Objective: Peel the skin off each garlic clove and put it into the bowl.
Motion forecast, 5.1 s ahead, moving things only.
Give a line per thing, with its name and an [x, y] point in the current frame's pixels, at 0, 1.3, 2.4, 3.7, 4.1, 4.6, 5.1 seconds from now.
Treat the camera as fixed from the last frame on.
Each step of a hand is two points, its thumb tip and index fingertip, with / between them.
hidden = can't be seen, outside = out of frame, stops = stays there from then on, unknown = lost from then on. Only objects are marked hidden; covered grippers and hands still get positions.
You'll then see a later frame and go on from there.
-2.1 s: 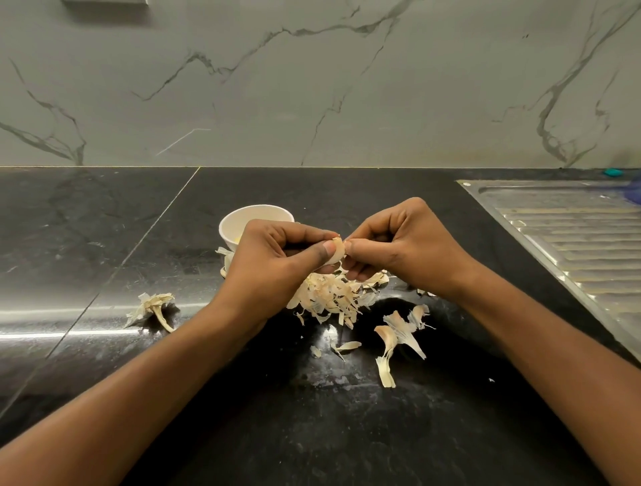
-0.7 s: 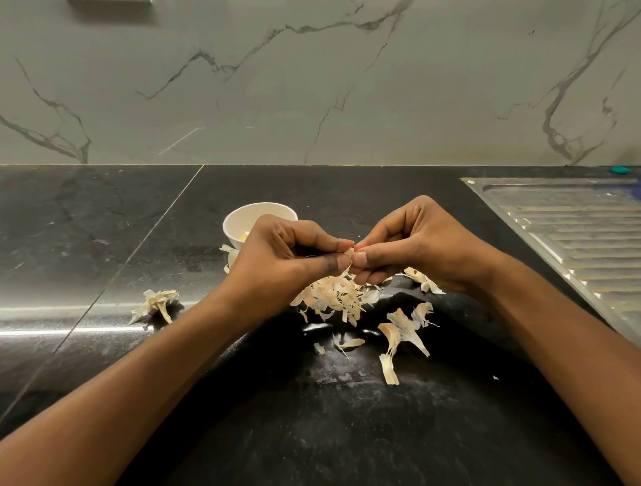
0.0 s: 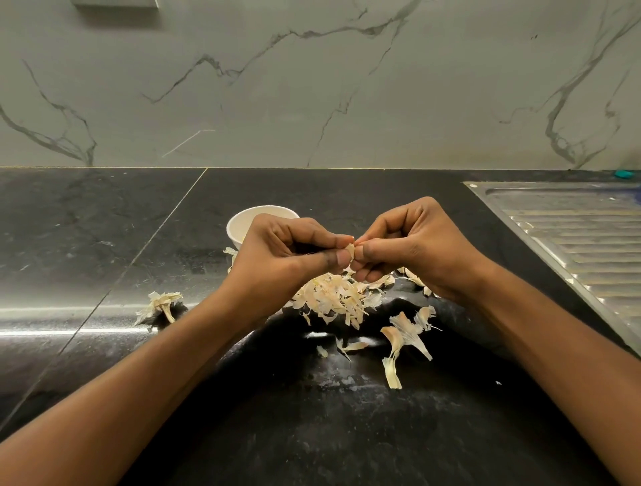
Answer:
plump garlic clove: [350, 253] [355, 248] [353, 250] [346, 243] [346, 236] stops
left hand: [344, 257]/[346, 241] [343, 251]/[345, 236] [340, 255]/[348, 240] [335, 245]/[340, 234] [336, 239]/[342, 229] [340, 252]/[341, 230] [339, 251]/[338, 234]
right hand: [358, 254]/[357, 254] [365, 250]/[361, 245] [366, 259]/[357, 254] [356, 243]/[354, 241] [357, 241]/[353, 233] [355, 240]/[351, 239] [350, 239]/[348, 239]

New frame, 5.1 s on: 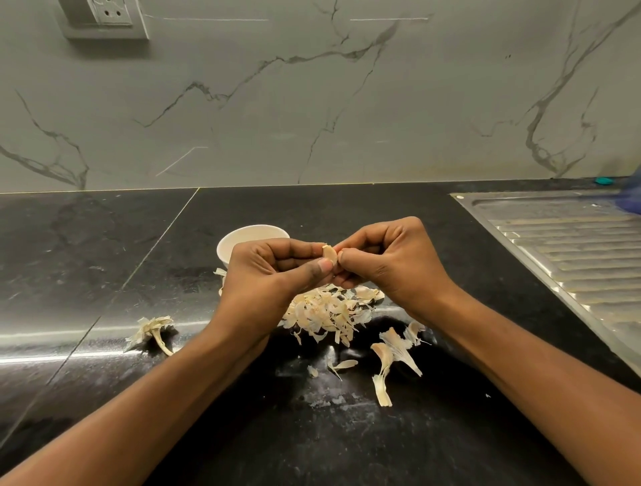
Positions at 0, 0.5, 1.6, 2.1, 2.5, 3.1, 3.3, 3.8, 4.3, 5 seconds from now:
left hand: [326, 270]/[325, 252] [324, 266]/[324, 247] [318, 252]/[323, 242] [325, 254]/[326, 256] [309, 238]/[325, 240] [323, 250]/[336, 252] [324, 252]/[340, 255] [314, 242]/[328, 243] [311, 238]/[320, 243] [317, 256]/[331, 243]
right hand: [337, 257]/[335, 257] [340, 258]/[334, 253] [343, 252]/[338, 245] [339, 256]/[339, 255] [352, 242]/[352, 240] [342, 256]/[340, 254] [340, 257]/[342, 257] [353, 254]/[349, 247] [341, 258]/[334, 245] [354, 244]/[346, 242]

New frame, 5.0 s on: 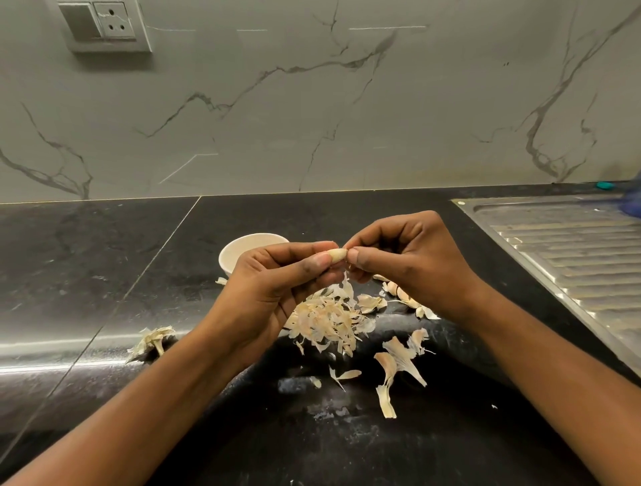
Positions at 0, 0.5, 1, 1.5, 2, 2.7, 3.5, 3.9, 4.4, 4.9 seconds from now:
left hand: [319, 266]/[333, 252] [317, 263]/[324, 250] [321, 268]/[323, 255] [320, 264]/[325, 253] [321, 268]/[324, 253] [316, 266]/[317, 247] [318, 260]/[329, 237] [312, 253]/[326, 234] [315, 260]/[325, 235] [316, 262]/[309, 246]
right hand: [356, 253]/[348, 250] [349, 254]/[347, 253] [345, 266]/[338, 268] [346, 263]/[343, 267] [346, 262]/[343, 264] [341, 265]/[338, 264] [350, 258]/[347, 265] [361, 249]/[358, 258] [340, 266]/[339, 265] [346, 263]/[339, 262]

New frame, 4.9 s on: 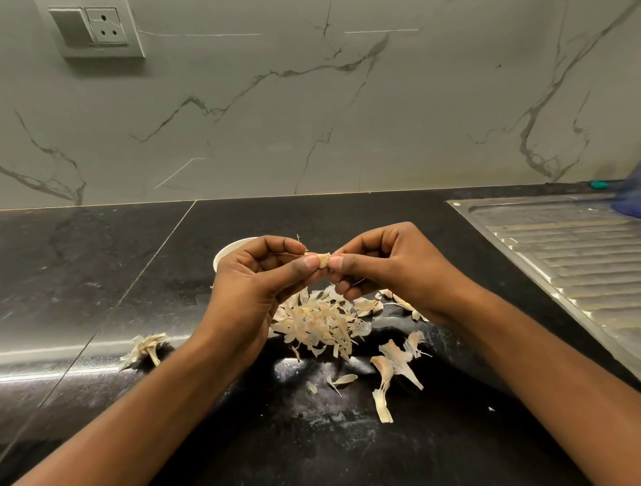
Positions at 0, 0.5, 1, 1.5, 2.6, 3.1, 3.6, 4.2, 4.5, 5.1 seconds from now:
plump garlic clove: [322, 261] [323, 261] [325, 261] [326, 258] [327, 260] [330, 254] [328, 255] [322, 247] [325, 253] [327, 259]
left hand: [311, 265]/[304, 250] [313, 268]/[311, 251] [311, 269]/[312, 253] [311, 261]/[312, 241] [313, 266]/[316, 252] [315, 258]/[324, 249] [325, 267]/[332, 259] [314, 253]/[331, 253] [313, 258]/[327, 256] [316, 260]/[328, 257]
right hand: [341, 266]/[334, 265] [338, 267]/[335, 266] [340, 261]/[334, 262] [343, 257]/[338, 258] [341, 260]/[337, 258] [343, 252]/[340, 254] [345, 253]/[337, 259] [354, 237]/[341, 248] [339, 255]/[337, 250] [343, 258]/[338, 259]

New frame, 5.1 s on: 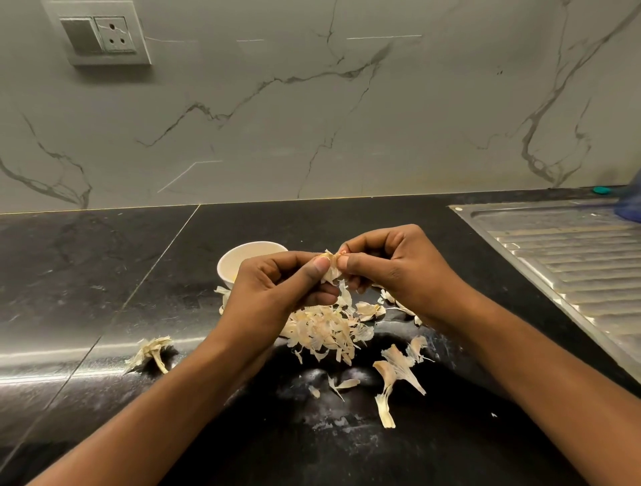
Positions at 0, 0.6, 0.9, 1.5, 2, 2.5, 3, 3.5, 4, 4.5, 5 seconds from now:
plump garlic clove: [330, 264] [325, 260] [327, 266] [325, 262] [327, 263] [318, 262] [321, 257] [319, 262] [325, 268] [249, 240] hidden
left hand: [319, 265]/[331, 262] [324, 270]/[330, 247] [328, 277]/[328, 262] [324, 274]/[320, 257] [327, 272]/[329, 249] [318, 270]/[322, 256] [307, 263]/[311, 248] [318, 279]/[316, 256] [324, 279]/[315, 250] [256, 243]/[244, 222] [268, 259]/[264, 243]
right hand: [346, 263]/[341, 264] [346, 251]/[341, 256] [341, 257]/[334, 265] [336, 248]/[322, 263] [338, 247]/[331, 257] [338, 257]/[333, 261] [348, 246]/[341, 253] [344, 262]/[335, 258] [347, 258]/[340, 252] [347, 257]/[344, 260] [335, 277]/[333, 287]

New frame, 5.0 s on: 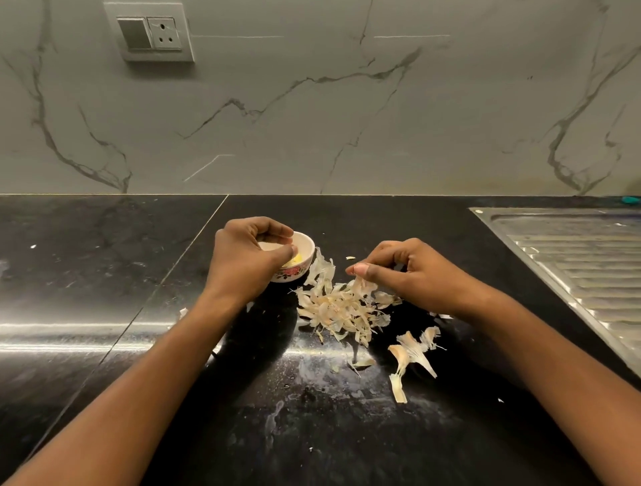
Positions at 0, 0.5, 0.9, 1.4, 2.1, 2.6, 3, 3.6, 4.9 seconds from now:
slender garlic clove: hidden [407, 278] [401, 278] [370, 260] [352, 261] [352, 261] [352, 263] [353, 262] [352, 256]
left hand: [295, 246]/[292, 232] [335, 254]/[338, 249] [358, 271]/[361, 273] [367, 273]/[363, 257] [348, 260]/[349, 251] [349, 265]/[348, 252] [350, 274]/[349, 252] [351, 275]/[348, 247] [348, 268]/[350, 252]
right hand: [357, 265]/[354, 276] [408, 265]/[405, 261] [393, 276]/[398, 277] [378, 251]/[369, 250] [366, 263]/[359, 260] [364, 264]/[361, 260] [363, 265]/[359, 265] [359, 267]/[358, 267] [365, 254]/[360, 257]

